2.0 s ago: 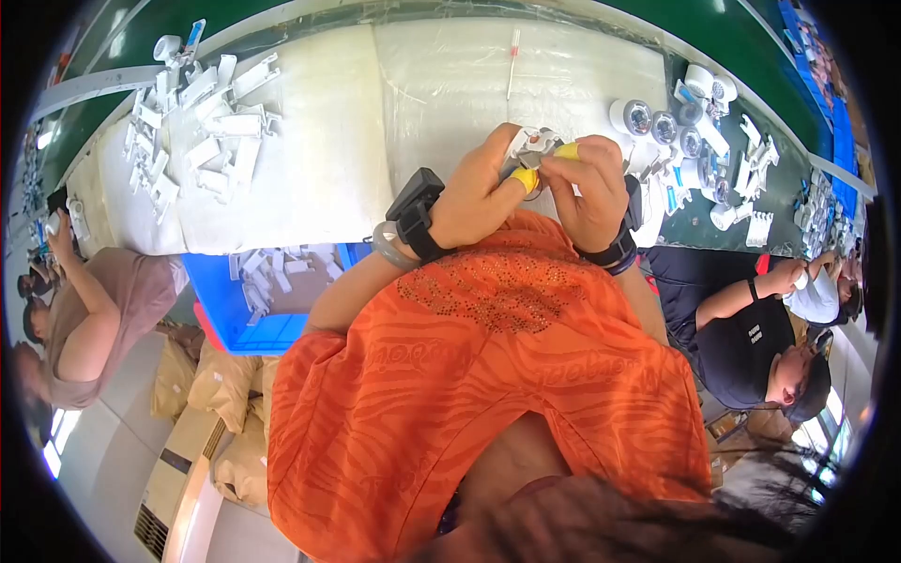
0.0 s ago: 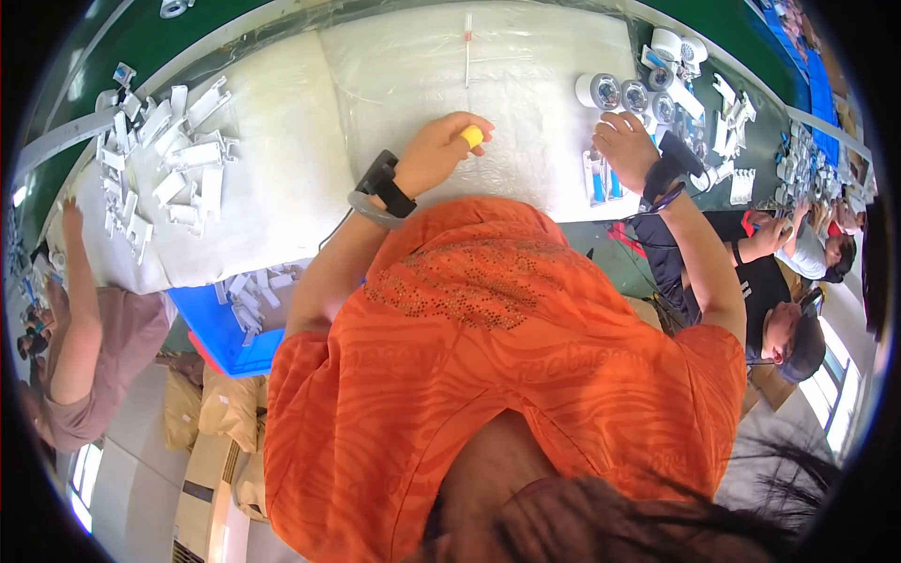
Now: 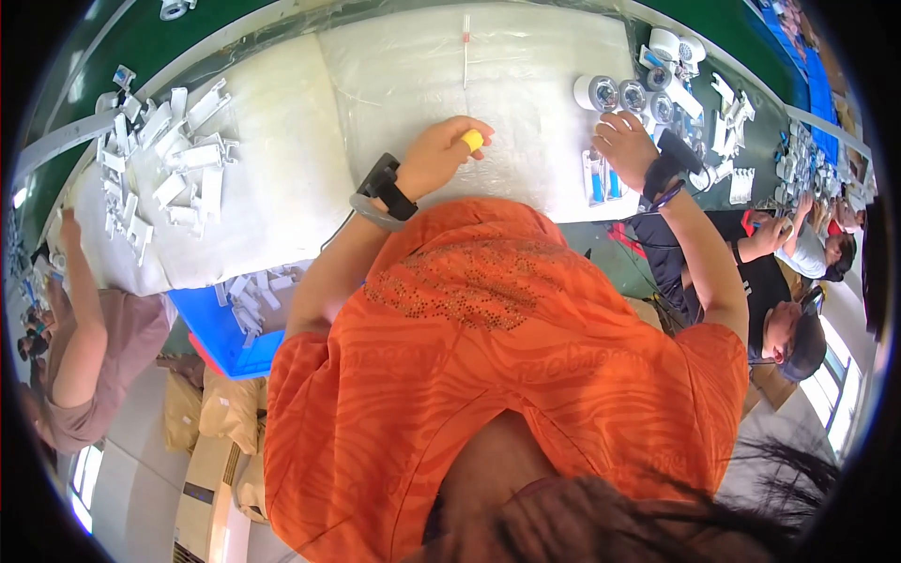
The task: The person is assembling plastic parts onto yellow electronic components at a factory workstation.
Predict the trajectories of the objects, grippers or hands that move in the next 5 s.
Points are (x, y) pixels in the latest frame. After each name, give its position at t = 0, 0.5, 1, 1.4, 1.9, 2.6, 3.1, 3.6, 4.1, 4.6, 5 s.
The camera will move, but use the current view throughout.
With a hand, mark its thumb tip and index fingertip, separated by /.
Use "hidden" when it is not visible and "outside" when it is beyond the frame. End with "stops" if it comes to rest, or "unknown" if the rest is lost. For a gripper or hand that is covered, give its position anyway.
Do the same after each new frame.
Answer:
white lamp assembly with blue battery: (597, 166) (495, 129) (463, 152) (478, 145) (482, 149) (481, 153) (360, 70) (455, 133) (437, 159) (428, 185) (445, 186)
left hand: (475, 140)/(490, 138) (506, 144)/(507, 119) (462, 129)/(474, 114) (480, 161)/(488, 129) (486, 165)/(495, 130) (491, 155)/(499, 126) (357, 76)/(375, 72) (455, 148)/(471, 132) (482, 172)/(488, 141) (482, 171)/(496, 152) (489, 177)/(498, 166)
right hand: (606, 152)/(599, 144) (519, 134)/(516, 123) (513, 145)/(512, 129) (509, 156)/(508, 146) (509, 158)/(510, 147) (511, 155)/(510, 145) (573, 146)/(572, 134) (484, 162)/(477, 139) (498, 164)/(493, 156) (502, 172)/(497, 166) (503, 179)/(500, 173)

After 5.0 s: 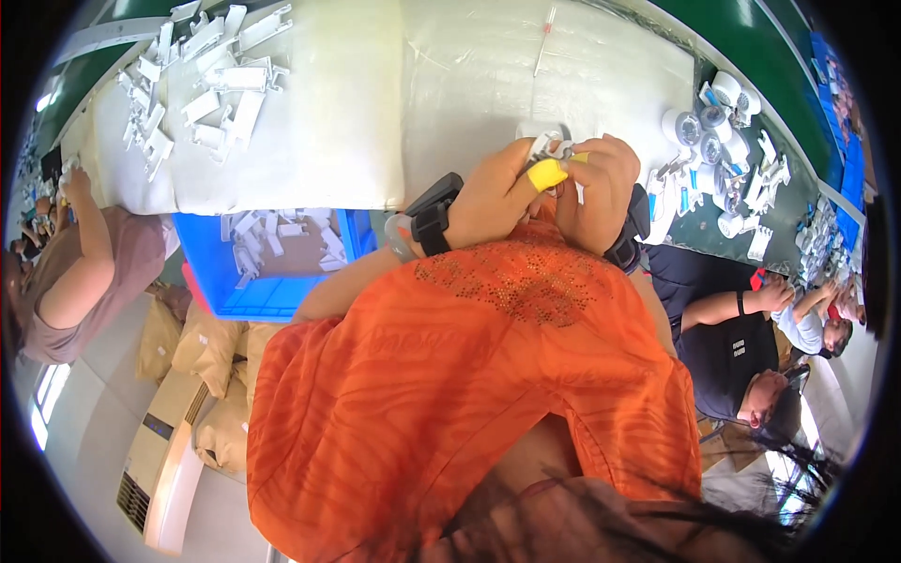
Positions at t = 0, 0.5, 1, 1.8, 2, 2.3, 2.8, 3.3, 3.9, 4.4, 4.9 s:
white lamp assembly with blue battery: (550, 146) (541, 145) (421, 3) outside stops
white lamp assembly with blue battery: hidden (654, 192) (664, 192) (587, 130) (578, 140) (567, 123) (569, 141) (579, 129) (579, 135) (581, 133) outside
left hand: (551, 163)/(558, 156) (549, 170)/(558, 163) outside (563, 149)/(574, 85) (557, 173)/(583, 111) (562, 143)/(557, 112) (546, 108)/(568, 111) (545, 151)/(571, 123) (552, 162)/(573, 131) (557, 149)/(575, 129) outside
right hand: (561, 170)/(564, 162) (560, 174)/(564, 167) (665, 188)/(669, 173) (590, 136)/(592, 127) (588, 131)/(584, 126) (593, 138)/(591, 123) (590, 148)/(595, 125) (579, 158)/(587, 151) (575, 158)/(583, 148) (569, 157)/(577, 146) (680, 180)/(678, 163)

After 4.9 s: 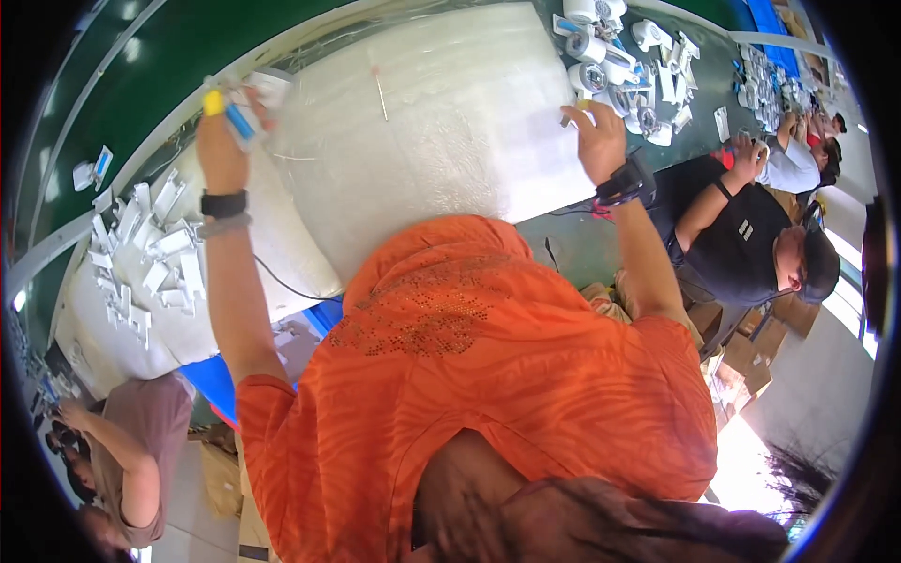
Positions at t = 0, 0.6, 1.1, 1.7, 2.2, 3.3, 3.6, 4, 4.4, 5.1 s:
white lamp assembly with blue battery: (249, 107) (220, 64) stops
white lamp assembly with blue battery: hidden (596, 137) (621, 184) (723, 176) (724, 181) (678, 152) (471, 92) (121, 96) stops
white lamp assembly with blue battery: hidden hidden (622, 114) (622, 114) (622, 114) (622, 114) (612, 113) (602, 112) (508, 83) (408, 84)
left hand: (230, 103)/(242, 85) (432, 160)/(441, 146) (525, 158)/(521, 144) (537, 138)/(540, 115) (550, 167)/(556, 131) (531, 146)/(533, 130) (371, 85)/(390, 83) (264, 122)/(263, 109) (464, 119)/(470, 101) (355, 53)/(362, 46)
right hand: (577, 125)/(566, 110) (567, 104)/(562, 99) (550, 133)/(548, 118) (576, 142)/(584, 133) (567, 151)/(574, 142) (549, 151)/(555, 141) (586, 124)/(584, 113) (609, 119)/(595, 90) (548, 150)/(538, 142) (403, 43)/(400, 63)

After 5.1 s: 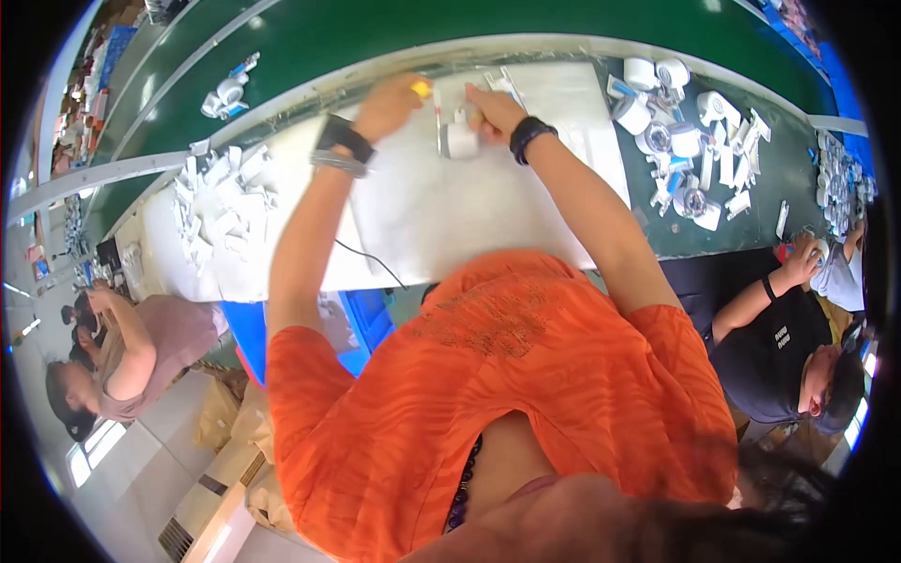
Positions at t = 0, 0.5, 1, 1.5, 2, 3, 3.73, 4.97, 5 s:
white lamp assembly with blue battery: (465, 127) (489, 138) (554, 230) (547, 204) (561, 202) (558, 206) (549, 192) (535, 210) (535, 211)
left hand: (421, 93)/(430, 87) (472, 125)/(477, 99) (534, 210)/(538, 172) (549, 199)/(550, 177) (543, 202)/(563, 175) (550, 221)/(566, 187) (537, 204)/(546, 185) (542, 231)/(552, 213) (542, 231)/(552, 214)
right hand: (470, 89)/(468, 106) (507, 139)/(510, 150) (561, 204)/(551, 204) (574, 203)/(576, 194) (577, 201)/(579, 197) (573, 208)/(573, 204) (556, 207)/(553, 201) (563, 229)/(559, 222) (562, 229)/(558, 222)

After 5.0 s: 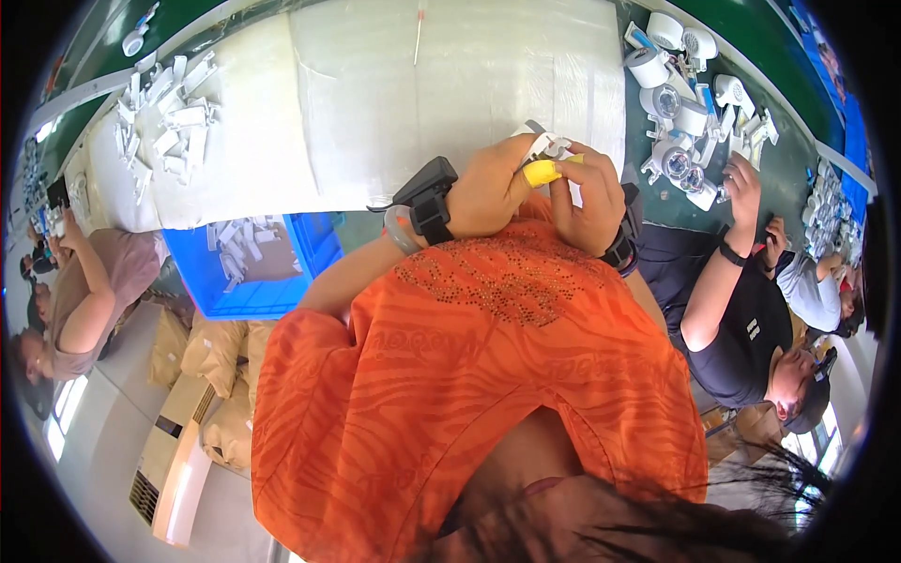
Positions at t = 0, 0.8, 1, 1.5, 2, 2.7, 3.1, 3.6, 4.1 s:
white lamp assembly with blue battery: (545, 146) outside outside stops
white lamp assembly with blue battery: (646, 69) (646, 69) (644, 66) (639, 91) (567, 128) (535, 84) (553, 102) (567, 111) (571, 114)
left hand: (532, 169)/(545, 152) outside (265, 18)/(261, 5) (507, 63)/(520, 17) (531, 131)/(535, 95) (529, 100)/(536, 89) (531, 127)/(551, 99) (539, 140)/(562, 104) (543, 136)/(566, 112)
right hand: (557, 172)/(556, 163) (667, 69)/(674, 72) (655, 51)/(668, 66) (658, 76)/(655, 78) (568, 139)/(575, 142) (566, 141)/(570, 134) (570, 133)/(577, 120) (569, 139)/(578, 129) (570, 139)/(578, 129)

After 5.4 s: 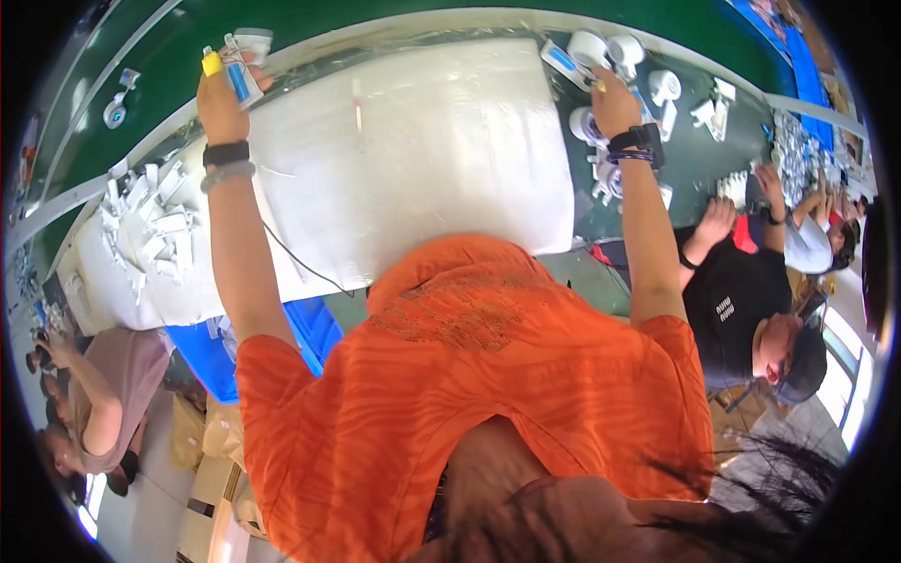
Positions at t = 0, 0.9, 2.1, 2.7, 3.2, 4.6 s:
white lamp assembly with blue battery: (244, 66) (156, 133) stops
white lamp assembly with blue battery: (579, 56) (479, 201) (473, 198) (483, 204) (485, 202) (313, 119)
left hand: (219, 59)/(242, 45) (501, 201)/(504, 121) (476, 208)/(484, 169) (489, 215)/(494, 175) (477, 218)/(493, 172) (277, 109)/(303, 103)
right hand: (597, 92)/(597, 77) (507, 173)/(511, 174) (509, 198)/(502, 184) (506, 205)/(510, 197) (503, 203)/(507, 196) (589, 146)/(594, 129)

